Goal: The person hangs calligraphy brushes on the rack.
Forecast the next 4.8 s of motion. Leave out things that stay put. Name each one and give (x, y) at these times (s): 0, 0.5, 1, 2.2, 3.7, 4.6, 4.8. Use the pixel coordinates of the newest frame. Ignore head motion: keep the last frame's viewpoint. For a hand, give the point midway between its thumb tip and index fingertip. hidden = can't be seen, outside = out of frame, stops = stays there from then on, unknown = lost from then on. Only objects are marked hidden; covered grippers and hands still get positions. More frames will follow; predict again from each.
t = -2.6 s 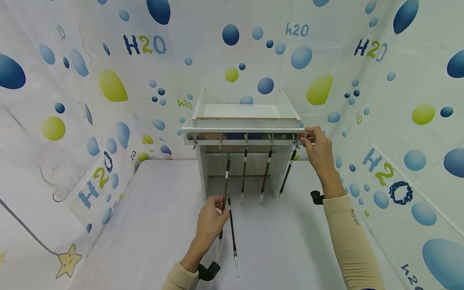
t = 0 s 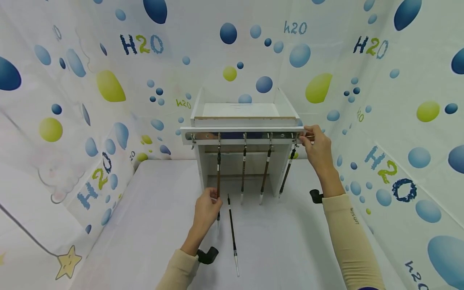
left hand: (213, 195) (214, 189) (215, 188) (220, 212) (229, 228) stops

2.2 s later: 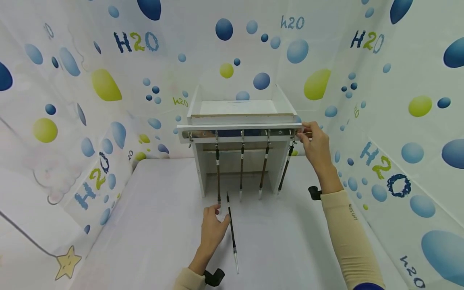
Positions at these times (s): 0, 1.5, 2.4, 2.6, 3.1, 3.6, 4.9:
dark-handled calligraphy brush: (232, 231) (234, 231) (232, 228) (232, 227) (232, 223) (229, 214) (198, 196)
left hand: (219, 210) (228, 225) (228, 225) (227, 223) (228, 220) (225, 213) (193, 196)

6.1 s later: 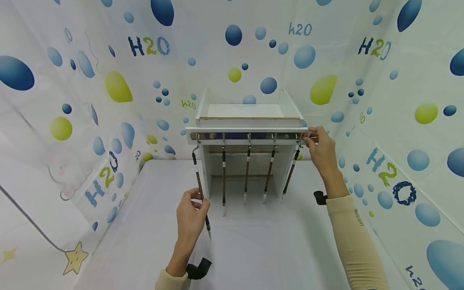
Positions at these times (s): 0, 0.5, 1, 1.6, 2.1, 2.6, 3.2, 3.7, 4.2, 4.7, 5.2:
dark-handled calligraphy brush: (202, 195) (201, 195) (200, 196) (200, 196) (200, 195) (197, 196) (192, 197) (192, 198) (193, 199) (194, 198) (197, 196)
left hand: (197, 195) (196, 195) (195, 195) (195, 193) (195, 193) (192, 193) (187, 192) (188, 194) (188, 196) (190, 194) (193, 194)

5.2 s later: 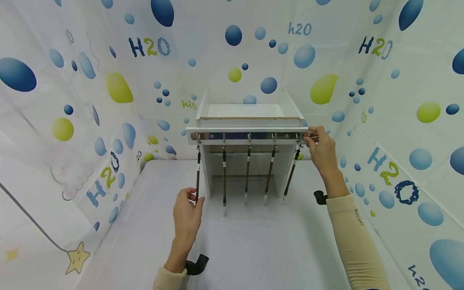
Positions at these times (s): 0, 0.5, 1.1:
dark-handled calligraphy brush: (197, 196) (201, 186) (202, 180)
left hand: (194, 194) (200, 193) (203, 187)

